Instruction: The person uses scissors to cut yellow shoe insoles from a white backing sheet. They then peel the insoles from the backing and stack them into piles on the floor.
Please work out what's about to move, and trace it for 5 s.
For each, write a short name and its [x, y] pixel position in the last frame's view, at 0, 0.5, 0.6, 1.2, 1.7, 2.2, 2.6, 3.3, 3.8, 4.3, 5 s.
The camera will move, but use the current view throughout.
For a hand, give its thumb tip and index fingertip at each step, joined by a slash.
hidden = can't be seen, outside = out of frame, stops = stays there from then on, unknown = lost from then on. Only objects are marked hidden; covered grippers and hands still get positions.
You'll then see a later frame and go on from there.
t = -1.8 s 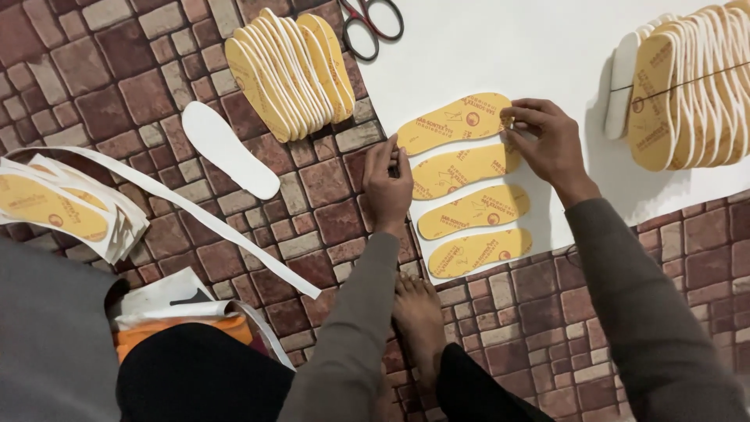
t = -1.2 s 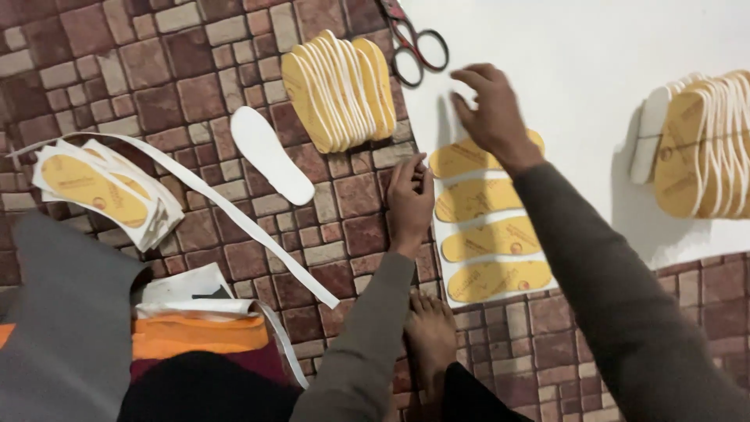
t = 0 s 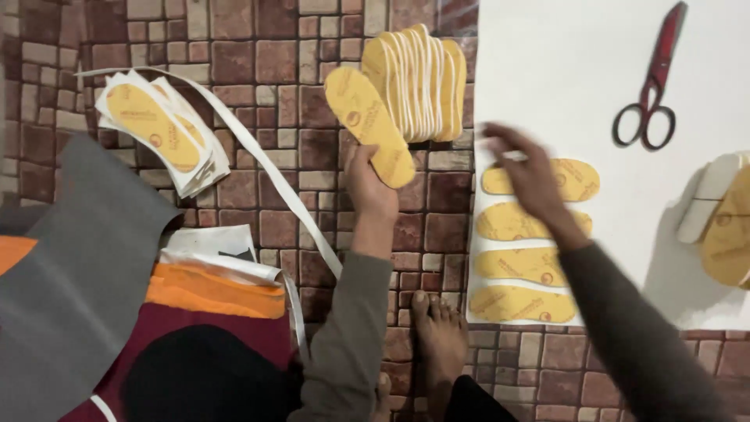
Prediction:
red and black scissors: [654, 89] [654, 89] [654, 89] [654, 89] [652, 102] [583, 150] [544, 154] [494, 206] [499, 204] stops
yellow insole with white underside: [369, 125] [399, 114] [412, 124] [519, 157] [499, 150] [484, 131] [474, 135] [442, 114] [447, 112] [450, 114] [448, 122]
left hand: [375, 150]/[371, 138] [407, 145]/[398, 122] [416, 134]/[397, 114] [523, 164]/[512, 149] [495, 168]/[499, 147] [483, 130]/[475, 142] [499, 146]/[494, 155] [455, 130]/[453, 121] [463, 128]/[456, 114] [472, 111]/[460, 116] [468, 123]/[461, 118]
right hand: [488, 145]/[484, 125] [427, 163]/[430, 144] [448, 160]/[452, 143] [596, 136]/[594, 137] [633, 131]/[680, 96] [538, 161]/[554, 153] [499, 171]/[515, 165] [463, 226]/[466, 212] [477, 214]/[473, 228] [480, 213]/[485, 230] [475, 216]/[470, 213]

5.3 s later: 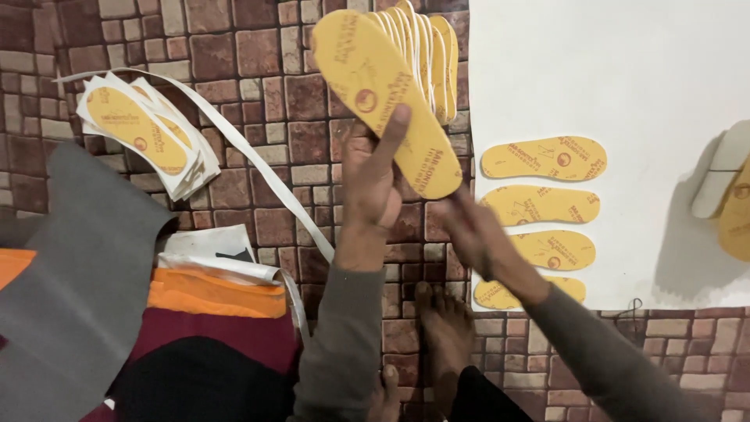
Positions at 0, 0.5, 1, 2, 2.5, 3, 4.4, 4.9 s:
red and black scissors: [468, 219] [352, 228] [371, 233] stops
yellow insole with white underside: [387, 104] [414, 116] [525, 138] [545, 112] stops
stack of yellow and white insoles: [422, 59] [422, 59] [422, 59] [422, 59] [422, 59] [422, 59] [396, 66] [368, 70]
left hand: [404, 109]/[403, 102] [432, 115]/[437, 118] [495, 137]/[456, 110] [490, 123]/[485, 108] [491, 119]/[487, 106] [491, 121]/[488, 108] [369, 99]/[357, 84] [368, 92]/[343, 90]
right hand: [425, 210]/[437, 184] [393, 273]/[387, 257] [573, 168]/[574, 151] [603, 123]/[609, 107] [604, 123]/[607, 110] [605, 123]/[606, 112] [410, 77]/[441, 34] [381, 107]/[389, 55]

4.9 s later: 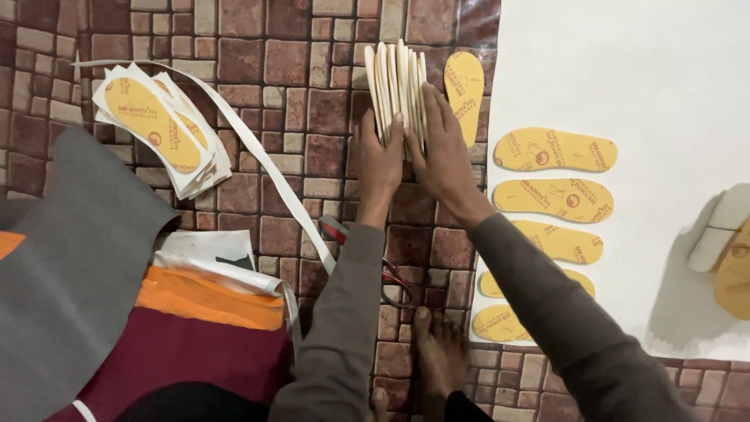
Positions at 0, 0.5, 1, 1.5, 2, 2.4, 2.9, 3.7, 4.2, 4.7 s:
yellow insole with white underside: hidden [417, 95] [417, 95] [424, 87] [528, 90] [581, 111] [567, 93] [564, 94] stops
stack of yellow and white insoles: [397, 94] [403, 99] [397, 88] [391, 88] [382, 101] stops
left hand: [398, 115]/[370, 109] [397, 118]/[365, 106] [393, 121]/[391, 92] [428, 113]/[413, 123] [478, 126]/[484, 100] [526, 116]/[513, 97] [513, 113]/[503, 85] [511, 106]/[508, 86] [518, 99]/[509, 78] [518, 103]/[514, 90]
right hand: [408, 131]/[423, 83] [426, 128]/[454, 80] [422, 128]/[440, 90] [432, 130]/[443, 94] [598, 88]/[534, 79] [648, 112]/[636, 97] [611, 115]/[617, 90] [602, 119]/[611, 101] stops

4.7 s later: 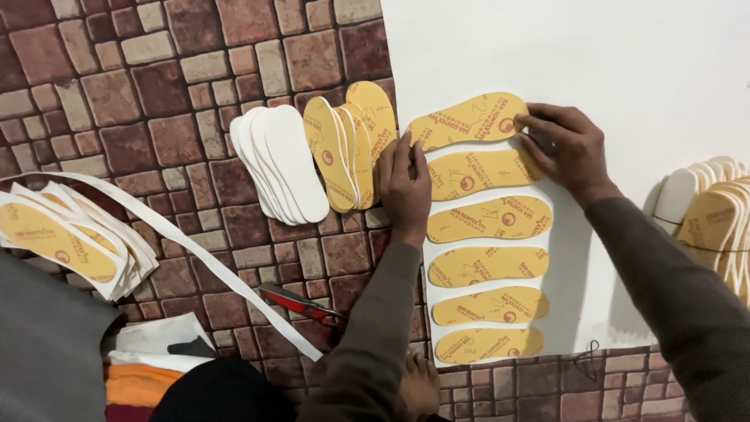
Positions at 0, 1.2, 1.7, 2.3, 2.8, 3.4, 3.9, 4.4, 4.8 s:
yellow insole with white underside: [374, 120] [374, 120] [369, 124] [443, 112] [468, 69] [458, 68] stops
yellow insole with white underside: hidden [341, 141] [316, 133] [336, 108] [336, 108] [336, 108] [336, 108] [336, 108] [323, 122]
left hand: [418, 143]/[409, 132] [350, 174]/[347, 154] [360, 165]/[341, 137] [394, 133]/[389, 99] [419, 82]/[414, 74] [414, 86]/[404, 70] [410, 86]/[401, 68] [410, 87]/[401, 70] [382, 144]/[340, 106]
right hand: [518, 133]/[519, 118] [386, 177]/[394, 138] [368, 178]/[387, 139] [461, 123]/[456, 106] [504, 62]/[518, 20] [509, 76]/[506, 49] [510, 78]/[506, 54] [509, 77]/[506, 54] [411, 118]/[399, 86]

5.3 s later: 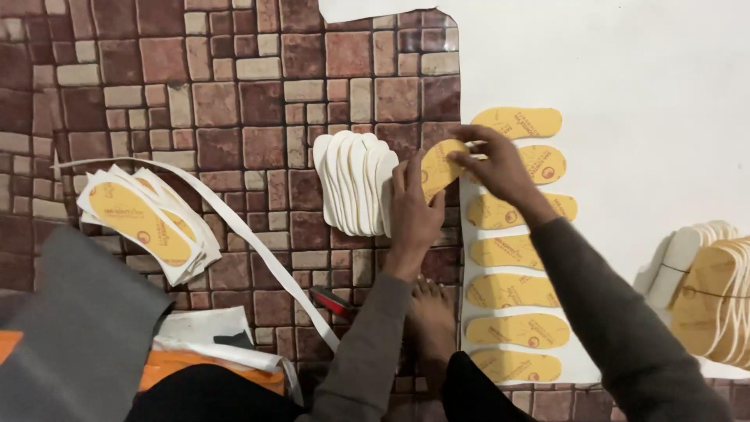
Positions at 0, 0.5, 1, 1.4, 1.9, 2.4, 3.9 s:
yellow insole with white underside: [439, 169] [520, 90] [539, 69] [536, 69] [529, 72] [517, 78] [517, 78]
yellow insole with white underside: [387, 188] [387, 188] [387, 188] [387, 188] [387, 188] [387, 188] [451, 145]
left hand: [441, 193]/[423, 150] [464, 109]/[456, 99] [485, 99]/[478, 78] [485, 97]/[479, 76] [482, 95]/[478, 74] [476, 91]/[469, 71] [417, 133]/[412, 125]
right hand: [450, 155]/[454, 130] [535, 112]/[549, 81] [559, 100]/[563, 77] [557, 102]/[563, 79] [555, 100]/[561, 79] [523, 108]/[521, 88] [491, 159]/[485, 137]

